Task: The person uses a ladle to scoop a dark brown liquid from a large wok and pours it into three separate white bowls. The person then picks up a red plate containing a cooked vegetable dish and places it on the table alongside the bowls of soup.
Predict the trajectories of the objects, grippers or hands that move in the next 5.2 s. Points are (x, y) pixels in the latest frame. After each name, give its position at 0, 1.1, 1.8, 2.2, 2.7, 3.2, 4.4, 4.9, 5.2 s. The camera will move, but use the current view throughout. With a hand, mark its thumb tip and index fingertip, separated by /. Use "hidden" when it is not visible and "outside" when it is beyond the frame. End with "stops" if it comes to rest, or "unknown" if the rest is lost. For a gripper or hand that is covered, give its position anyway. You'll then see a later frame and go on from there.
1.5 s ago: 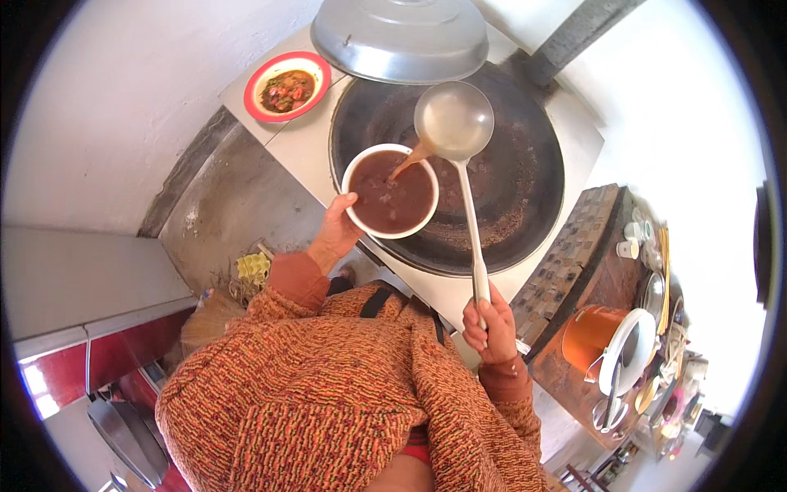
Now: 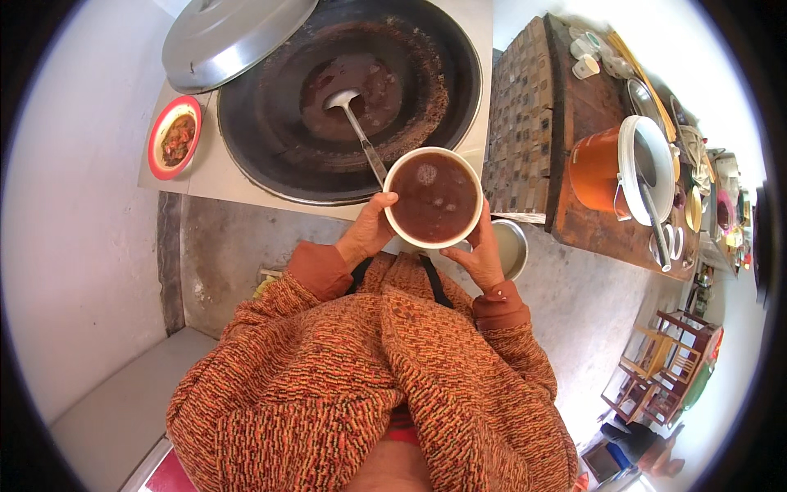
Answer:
white bowl of brown soup: (433, 198) (449, 192) stops
long metal ladle: (358, 130) (358, 130) (358, 130) (358, 130) (359, 119) (351, 105) hidden (339, 177) (339, 177)
red-rimmed plate of vegetables: (176, 138) (176, 138) (176, 138) (176, 138) (176, 138) (176, 138) (245, 116) (240, 83) (244, 69)
left hand: (393, 192)/(413, 186) (418, 190)/(430, 194) (315, 201)/(326, 205) (234, 180)/(245, 180) (216, 195)/(225, 195) (185, 182)/(196, 184) (203, 154)/(212, 142) (201, 94)/(208, 96) (200, 5)/(193, 1)
right hand: (439, 250)/(475, 189) (456, 241)/(486, 186) (482, 250)/(481, 241) (397, 262)/(394, 256) (384, 173)/(382, 147) (366, 162)/(371, 138) (280, 129)/(275, 136) (300, 124)/(312, 111) (364, 155)/(391, 138)

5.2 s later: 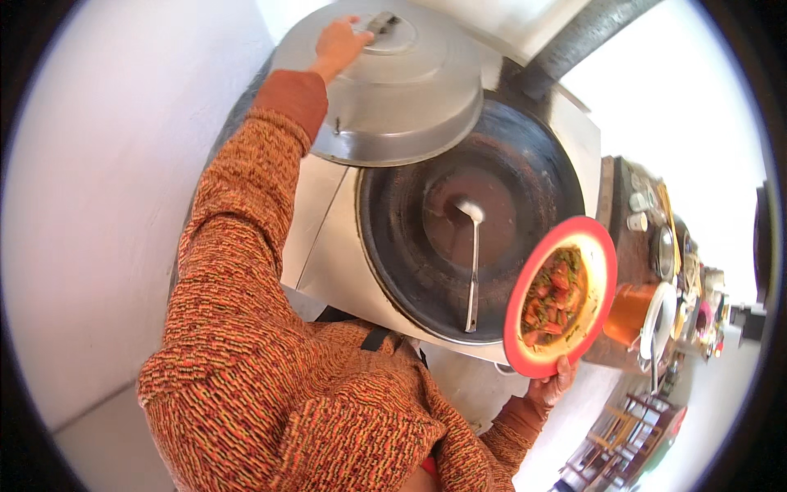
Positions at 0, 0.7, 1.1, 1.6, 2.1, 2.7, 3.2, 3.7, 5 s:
red-rimmed plate of vegetables: (559, 296) (597, 396) (591, 405) (586, 407) (587, 410) (586, 414) (599, 422) (597, 433) (575, 433)
large domed metal wok lid: (379, 71) (402, 113) (465, 170) (489, 198) (488, 191) stops
left hand: (371, 35)/(356, 19) (407, 68)/(398, 62) (491, 138)/(477, 125) (513, 159)/(503, 153) (503, 157)/(501, 142) (497, 191)/(501, 159) (476, 363)/(490, 354) (472, 370)/(486, 365) (464, 374)/(475, 371)
right hand: (567, 355)/(570, 334) (570, 443)/(574, 431) (563, 446)/(566, 434) (556, 447)/(563, 437) (556, 448)/(561, 439) (554, 452)/(559, 445) (569, 459)/(572, 441) (568, 463)/(573, 452) (543, 466)/(545, 459)

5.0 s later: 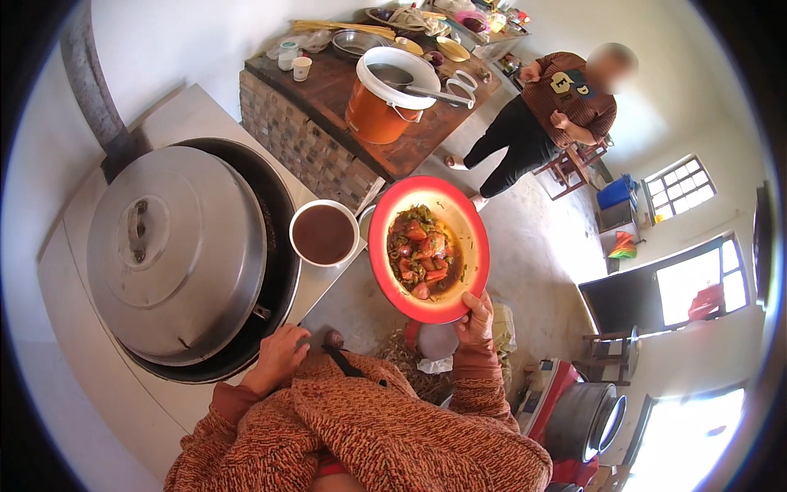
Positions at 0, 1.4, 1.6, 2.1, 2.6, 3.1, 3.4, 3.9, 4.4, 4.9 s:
red-rimmed plate of vegetables: (428, 250) (432, 250) (433, 250) (437, 249) (439, 246) (434, 243) (441, 246) (438, 253) (444, 260) (444, 255)
left hand: (307, 348)/(306, 337) (308, 337)/(308, 320) (307, 331)/(309, 316) (301, 320)/(304, 314) (299, 325)/(298, 320) (293, 332)/(293, 326) (302, 325)/(301, 318) (281, 312)/(282, 302) (268, 306)/(270, 297) (272, 310)/(272, 302)
right hand: (470, 292)/(464, 284) (471, 293)/(467, 284) (473, 292)/(468, 283) (474, 289)/(469, 280) (474, 286)/(470, 277) (474, 280)/(469, 267) (480, 287)/(475, 273) (473, 291)/(468, 280) stops

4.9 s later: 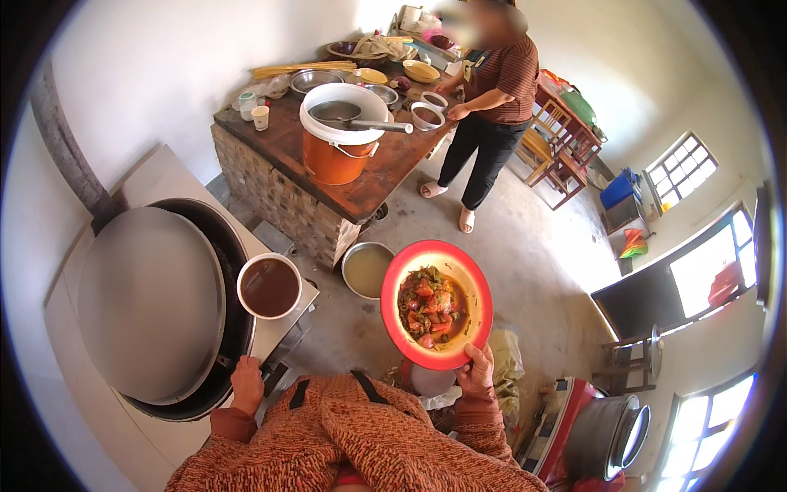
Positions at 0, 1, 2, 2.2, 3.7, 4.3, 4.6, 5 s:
red-rimmed plate of vegetables: (435, 305) (433, 303) (450, 280) (460, 279) (517, 286) (485, 239) (489, 218) (497, 210)
left hand: (258, 374)/(257, 366) (270, 384)/(265, 381) (312, 402)/(307, 397) (314, 399)/(310, 395) (288, 393)/(280, 364) (280, 400)/(269, 368) (283, 400)/(274, 373) (295, 386)/(285, 367)
right hand: (471, 345)/(469, 335) (473, 341)/(469, 330) (490, 315)/(483, 315) (496, 318)/(488, 316) (542, 318)/(541, 310) (515, 266)/(510, 259) (520, 242)/(515, 237) (523, 231)/(519, 227)

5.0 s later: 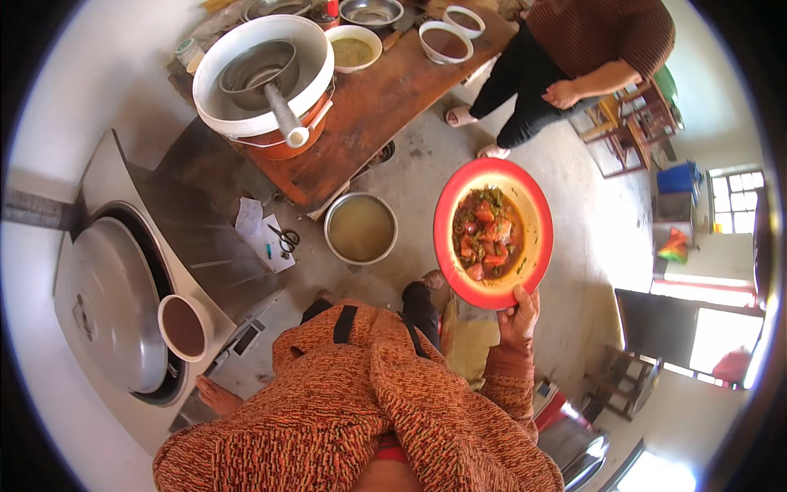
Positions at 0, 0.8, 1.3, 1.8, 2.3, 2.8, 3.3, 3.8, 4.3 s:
red-rimmed plate of vegetables: (493, 232) (541, 143) (571, 142) (568, 154) (566, 164) (556, 136) (541, 112) (520, 94) (496, 82)
left hand: (226, 382)/(211, 372) (364, 304)/(355, 300) (380, 185)/(376, 183) (375, 173)/(372, 176) (387, 188)/(378, 186) (390, 184)/(382, 181) (383, 137)/(368, 114) (397, 138)/(371, 120) (470, 96)/(466, 99)
right hand: (520, 285)/(520, 271) (574, 173)/(567, 163) (587, 178)/(581, 169) (582, 189)/(580, 182) (583, 195)/(581, 189) (579, 167)/(575, 160) (573, 140)/(567, 135) (558, 114)/(548, 108) (535, 98)/(522, 92)

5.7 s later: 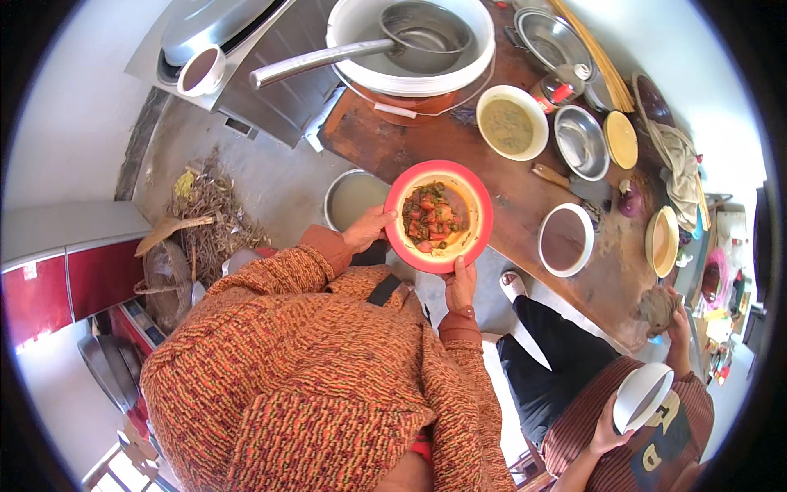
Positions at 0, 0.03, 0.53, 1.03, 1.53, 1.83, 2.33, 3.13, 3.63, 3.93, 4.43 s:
red-rimmed plate of vegetables: (438, 216) (438, 216) (476, 205) (482, 202) (484, 204) (484, 203) (499, 206) (524, 206) stops
left hand: (396, 210)/(405, 209) (397, 210)/(406, 210) (439, 207)/(444, 209) (441, 205)/(447, 204) (442, 212)/(449, 213) (444, 212)/(449, 210) (461, 216)/(466, 214) (491, 218)/(497, 216) (480, 216)/(479, 220) (430, 222)/(428, 224) (330, 208)/(332, 210)
right hand: (463, 256)/(457, 245) (464, 255)/(459, 245) (491, 253)/(492, 243) (481, 251)/(488, 246) (467, 287)/(464, 281) (465, 321)/(460, 316) (428, 361)/(426, 358) (638, 266)/(617, 256) (459, 364)/(451, 362) (454, 357)/(446, 355) (472, 308)/(466, 307)

